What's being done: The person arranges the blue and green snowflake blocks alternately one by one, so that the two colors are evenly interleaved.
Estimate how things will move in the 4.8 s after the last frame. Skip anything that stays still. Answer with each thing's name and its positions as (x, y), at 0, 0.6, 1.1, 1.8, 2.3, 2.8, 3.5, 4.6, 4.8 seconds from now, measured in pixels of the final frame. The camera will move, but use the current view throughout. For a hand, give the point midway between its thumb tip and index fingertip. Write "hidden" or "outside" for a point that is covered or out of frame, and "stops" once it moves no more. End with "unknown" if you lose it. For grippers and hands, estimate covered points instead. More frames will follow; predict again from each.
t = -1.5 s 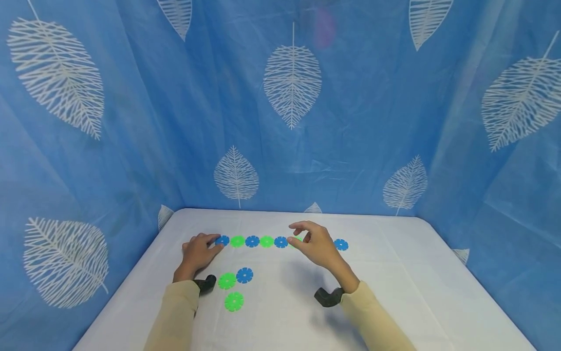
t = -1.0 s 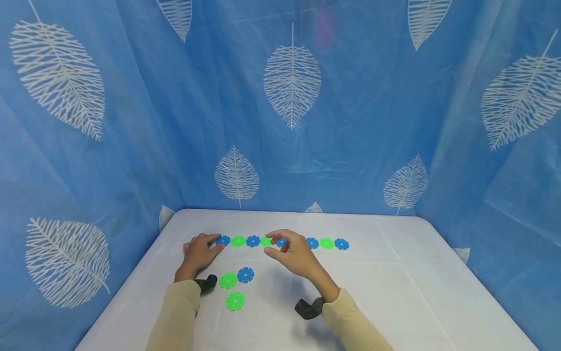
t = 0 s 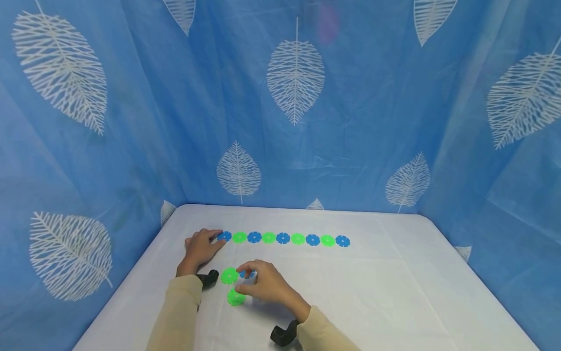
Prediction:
green snowflake block: (237, 296) (237, 296) (236, 297) (237, 297) (236, 297) (236, 298) (234, 291) (280, 234) (296, 227)
right hand: (237, 281) (236, 292) (235, 298) (235, 299) (235, 300) (235, 301) (234, 294) (283, 238) (298, 230)

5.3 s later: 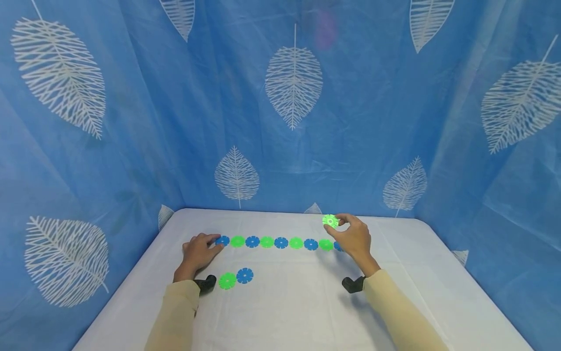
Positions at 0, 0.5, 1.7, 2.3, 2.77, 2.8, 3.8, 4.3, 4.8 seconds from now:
green snowflake block: (330, 221) (352, 230) (357, 247) stops
right hand: (332, 222) (354, 230) (361, 250) (350, 233) (325, 222) (323, 221) (277, 234) (260, 249) (253, 262)

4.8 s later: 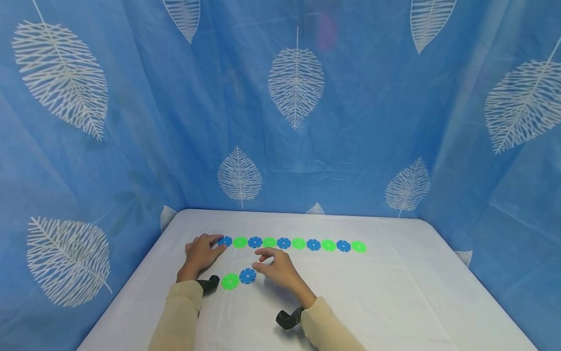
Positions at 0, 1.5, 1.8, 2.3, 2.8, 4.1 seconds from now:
blue snowflake block: (247, 276) (247, 273) (247, 273) (247, 273) (247, 273) (282, 244)
right hand: (255, 260) (248, 276) (248, 275) (248, 275) (249, 275) (286, 244)

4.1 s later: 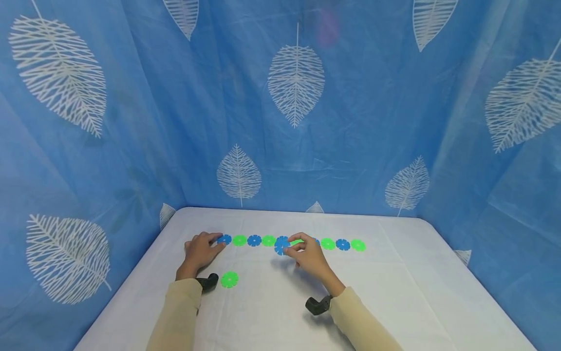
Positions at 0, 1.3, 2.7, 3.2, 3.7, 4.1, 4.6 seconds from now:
blue snowflake block: (282, 247) (369, 229) (374, 245) stops
right hand: (286, 246) (375, 229) (383, 250) (371, 241) (341, 233) (306, 232) (270, 238)

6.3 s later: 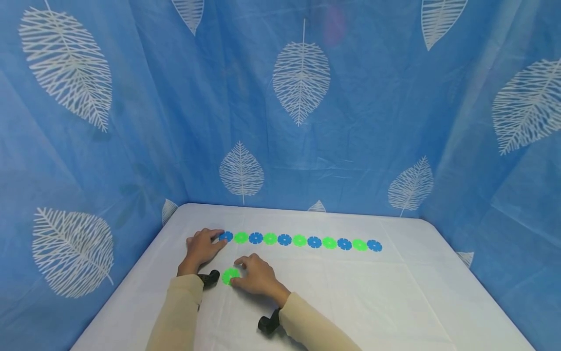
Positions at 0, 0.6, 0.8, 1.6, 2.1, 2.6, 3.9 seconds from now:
green snowflake block: (231, 276) (230, 276) (230, 276) (231, 277) (232, 278) (245, 259) (361, 221)
right hand: (234, 275) (232, 279) (232, 280) (232, 279) (234, 278) (248, 262) (364, 223)

